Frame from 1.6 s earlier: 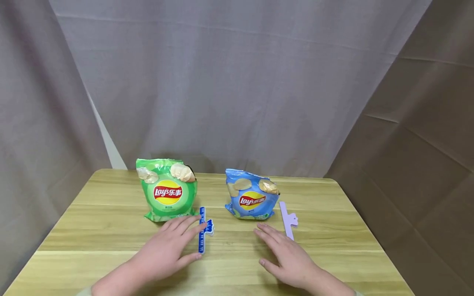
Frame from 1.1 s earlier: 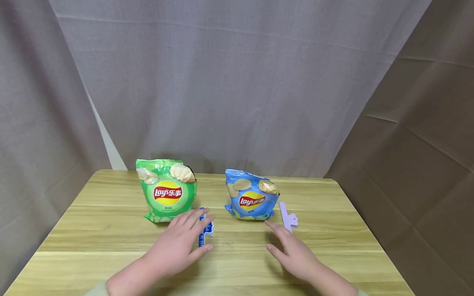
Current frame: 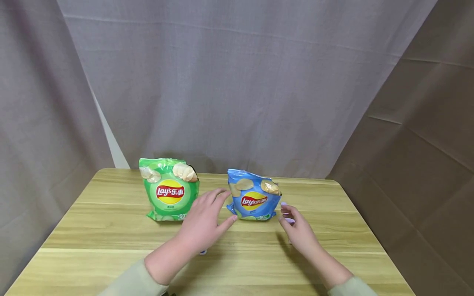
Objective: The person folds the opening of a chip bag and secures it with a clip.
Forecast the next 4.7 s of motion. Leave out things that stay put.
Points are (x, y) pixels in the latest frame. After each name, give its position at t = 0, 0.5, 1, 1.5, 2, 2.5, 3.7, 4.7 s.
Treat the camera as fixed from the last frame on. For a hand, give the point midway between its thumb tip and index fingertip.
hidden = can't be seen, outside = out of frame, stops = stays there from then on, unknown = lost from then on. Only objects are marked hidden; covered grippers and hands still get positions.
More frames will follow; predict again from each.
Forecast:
left hand: (242, 203) (259, 190) (269, 182) (272, 179) (271, 182) (269, 183) (265, 178) (268, 182)
right hand: (288, 209) (287, 200) (285, 196) (281, 195) (280, 196) (279, 197) (280, 200) (283, 199)

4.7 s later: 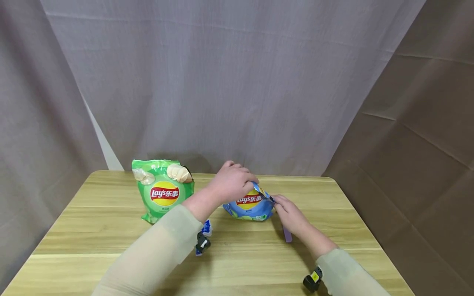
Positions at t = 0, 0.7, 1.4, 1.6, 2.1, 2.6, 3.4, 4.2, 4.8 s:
left hand: (263, 181) (261, 182) (258, 185) (258, 186) (255, 185) stops

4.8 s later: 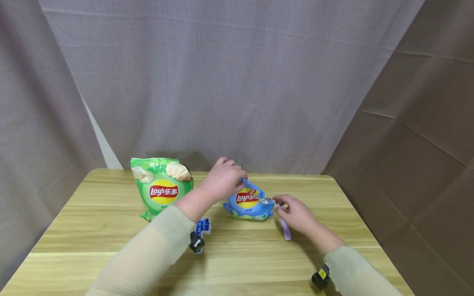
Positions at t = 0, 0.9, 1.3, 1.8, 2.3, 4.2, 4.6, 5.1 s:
purple bag clip: (285, 220) (285, 220) (285, 220) (286, 218) (285, 218) (288, 208) (286, 204) (286, 201)
right hand: (282, 202) (292, 202) (296, 206) (297, 212) (299, 216) (297, 201) (295, 198) (297, 196)

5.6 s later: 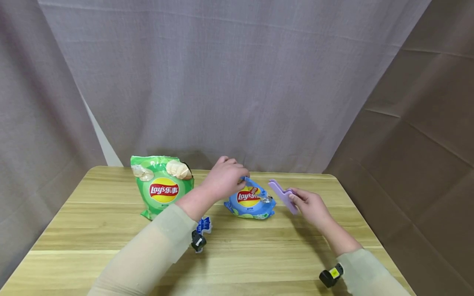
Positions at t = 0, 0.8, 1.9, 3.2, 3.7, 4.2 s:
purple bag clip: (284, 196) (277, 196) (274, 198) (272, 198) stops
right hand: (297, 192) (290, 193) (286, 195) stops

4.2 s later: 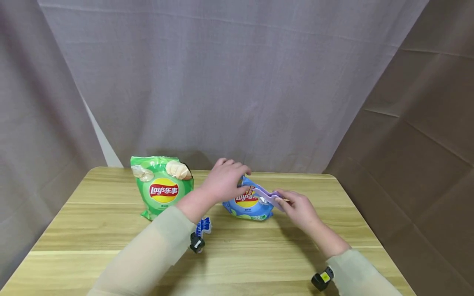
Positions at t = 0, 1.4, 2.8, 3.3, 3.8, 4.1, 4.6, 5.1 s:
purple bag clip: (269, 197) (264, 195) (260, 192) (259, 192) (259, 191) (260, 191) (264, 191) (266, 192)
right hand: (283, 195) (277, 192) (274, 189) (274, 189) (273, 188) (273, 189) (276, 189) (278, 189)

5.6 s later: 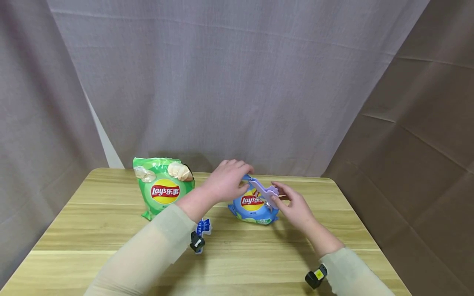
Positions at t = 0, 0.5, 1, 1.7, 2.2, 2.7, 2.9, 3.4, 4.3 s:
left hand: (259, 179) (259, 178) (258, 173) (247, 173) (231, 181) (211, 200) (207, 203) (199, 202) (186, 175)
right hand: (279, 189) (279, 187) (283, 186) (287, 193) (270, 206) (257, 218) (254, 221) (247, 220) (214, 200)

